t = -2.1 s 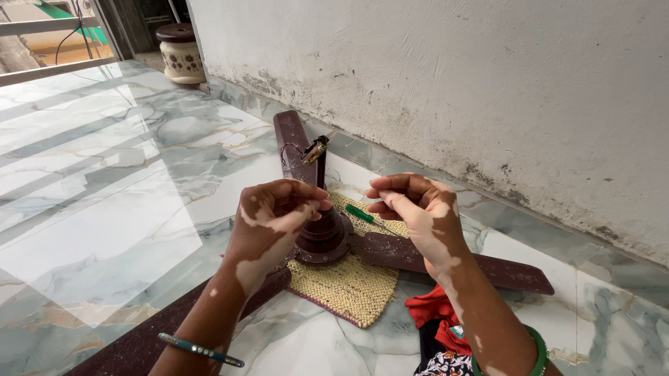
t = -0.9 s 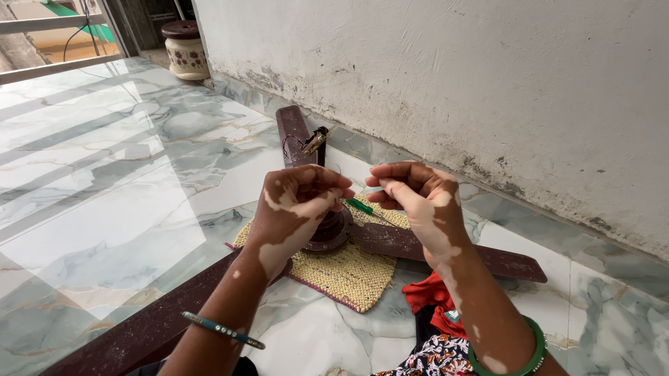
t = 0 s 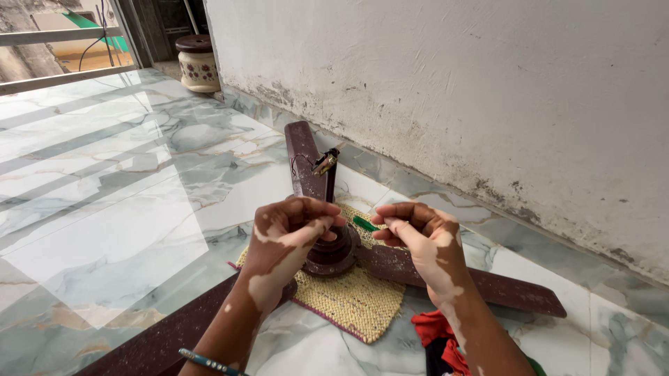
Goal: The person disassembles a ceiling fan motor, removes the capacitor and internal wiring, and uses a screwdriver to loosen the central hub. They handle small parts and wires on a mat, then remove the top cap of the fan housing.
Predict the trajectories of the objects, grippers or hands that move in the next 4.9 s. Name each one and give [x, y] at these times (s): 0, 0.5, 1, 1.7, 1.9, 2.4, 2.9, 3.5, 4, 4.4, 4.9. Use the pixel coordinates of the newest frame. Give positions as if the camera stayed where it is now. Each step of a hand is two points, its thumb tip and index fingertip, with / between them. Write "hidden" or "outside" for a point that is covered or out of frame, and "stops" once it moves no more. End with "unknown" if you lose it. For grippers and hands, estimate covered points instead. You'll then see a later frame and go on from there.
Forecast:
maroon ceiling fan: [330, 249] [330, 249] [330, 249] [319, 231] [321, 233] [321, 234] [322, 243] [321, 250] [311, 250] [278, 260] [247, 288]
yellow woven mat: [350, 290] [350, 290] [350, 290] [350, 290] [350, 290] [350, 290] [350, 290] [350, 290] [312, 252] [279, 261] [248, 288]
left hand: [327, 219]/[335, 211] [336, 212]/[345, 206] [323, 227]/[328, 216] [298, 266]/[289, 236] [297, 271]/[286, 237] [293, 267]/[285, 236] [292, 279]/[283, 248] [275, 251]/[269, 242] [255, 253]/[239, 257] [184, 273]/[182, 270] [145, 337]/[130, 333]
right hand: [394, 219]/[381, 213] [384, 211]/[372, 206] [373, 219]/[365, 216] [349, 254]/[355, 230] [354, 260]/[364, 231] [361, 265]/[364, 237] [365, 275]/[367, 245] [335, 288]/[358, 236] [318, 287]/[336, 226] [284, 302]/[303, 236] [271, 337]/[282, 261]

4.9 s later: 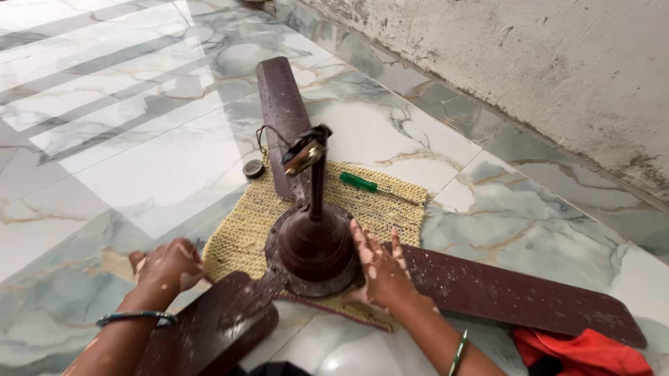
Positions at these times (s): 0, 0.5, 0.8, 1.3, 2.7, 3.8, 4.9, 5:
maroon ceiling fan: [315, 247] [311, 246] [305, 245] [305, 255] [307, 261] [280, 276] stops
yellow woven mat: [314, 242] [310, 257] [311, 253] [303, 247] [289, 264] stops
left hand: [207, 277]/[194, 269] [275, 284]/[269, 270] [327, 311]/[333, 313] [345, 329]/[351, 323] [256, 308]/[259, 276] [270, 156]/[269, 123] [279, 173]/[277, 159] [278, 170]/[277, 156]
right hand: [338, 306]/[357, 221] [353, 305]/[366, 248] [357, 302]/[365, 249] [362, 310]/[367, 261] [363, 327]/[383, 259] [301, 185]/[299, 133] [311, 221]/[326, 175] [304, 228]/[317, 185]

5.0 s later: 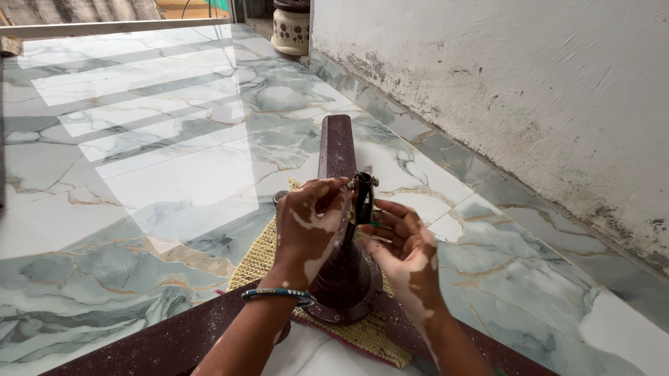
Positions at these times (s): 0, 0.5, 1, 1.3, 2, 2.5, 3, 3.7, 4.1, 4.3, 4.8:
left hand: [347, 192]/[347, 181] [349, 191]/[349, 178] [349, 191]/[349, 185] [352, 189]/[346, 192] [354, 195]/[347, 186] [351, 191]/[347, 185] [356, 186]/[348, 194] [358, 184]/[348, 188] [361, 184]/[353, 185] [359, 183]/[349, 187] [354, 185]/[360, 187]
right hand: [365, 240]/[376, 207] [395, 201]/[389, 186] [384, 196]/[380, 186] [386, 194]/[383, 184] [396, 191]/[393, 180] [388, 190]/[381, 180] stops

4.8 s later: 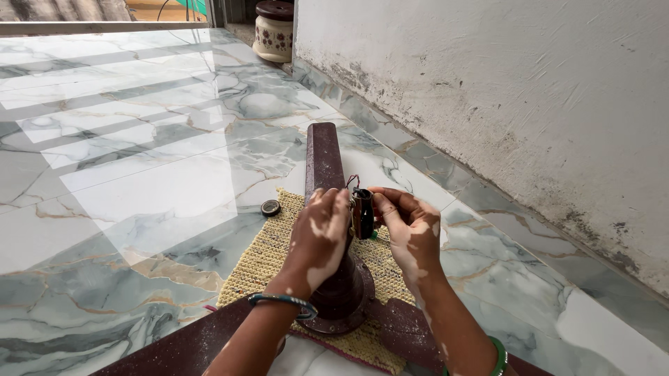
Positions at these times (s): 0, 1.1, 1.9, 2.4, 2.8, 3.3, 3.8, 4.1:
maroon ceiling fan: [339, 295] [325, 286] [325, 286] [325, 286] [325, 286] [334, 286] [332, 282] [331, 279]
small metal nut: hidden [125, 288] [148, 293] stops
left hand: [344, 194]/[349, 195] [128, 277]/[125, 279] [120, 275]/[120, 277] [275, 229]/[279, 223] [326, 215]/[333, 197] [335, 200]/[342, 188] [336, 198]/[342, 193] [332, 199]/[337, 192]
right hand: [378, 197]/[370, 190] [220, 288]/[213, 274] [191, 289]/[183, 288] [281, 228]/[270, 223] [372, 207]/[367, 193] [374, 198]/[368, 183] stops

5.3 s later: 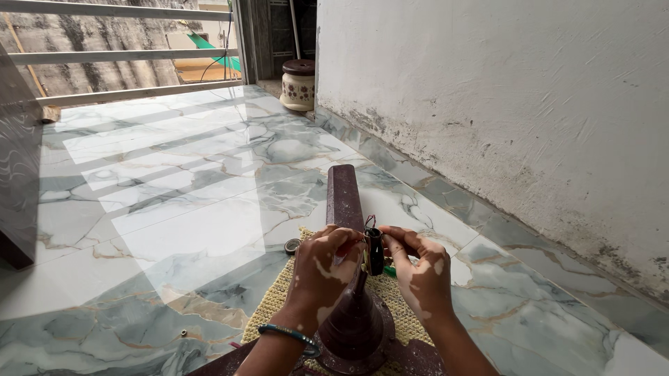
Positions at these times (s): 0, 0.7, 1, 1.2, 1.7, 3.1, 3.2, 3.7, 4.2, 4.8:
maroon ceiling fan: [354, 330] [356, 331] [355, 332] [335, 332] [335, 332] [335, 332] [335, 332] [335, 332] [335, 332] [356, 333]
small metal nut: [362, 240] [363, 241] [359, 241] [339, 246] hidden [190, 331] stops
left hand: [362, 245]/[363, 241] [363, 250]/[363, 238] [356, 249]/[356, 241] [339, 252]/[337, 246] [241, 286]/[240, 278] [138, 326]/[139, 320] [143, 315]/[141, 309] [240, 285]/[244, 279] [337, 258]/[342, 248] [361, 249]/[356, 239]
right hand: [392, 239]/[383, 228] [390, 239]/[382, 228] [391, 239]/[382, 229] [392, 241]/[386, 230] [303, 295]/[295, 286] [223, 338]/[214, 338] [229, 332]/[220, 332] [302, 293]/[290, 289] [402, 247]/[395, 238] [389, 239]/[381, 229]

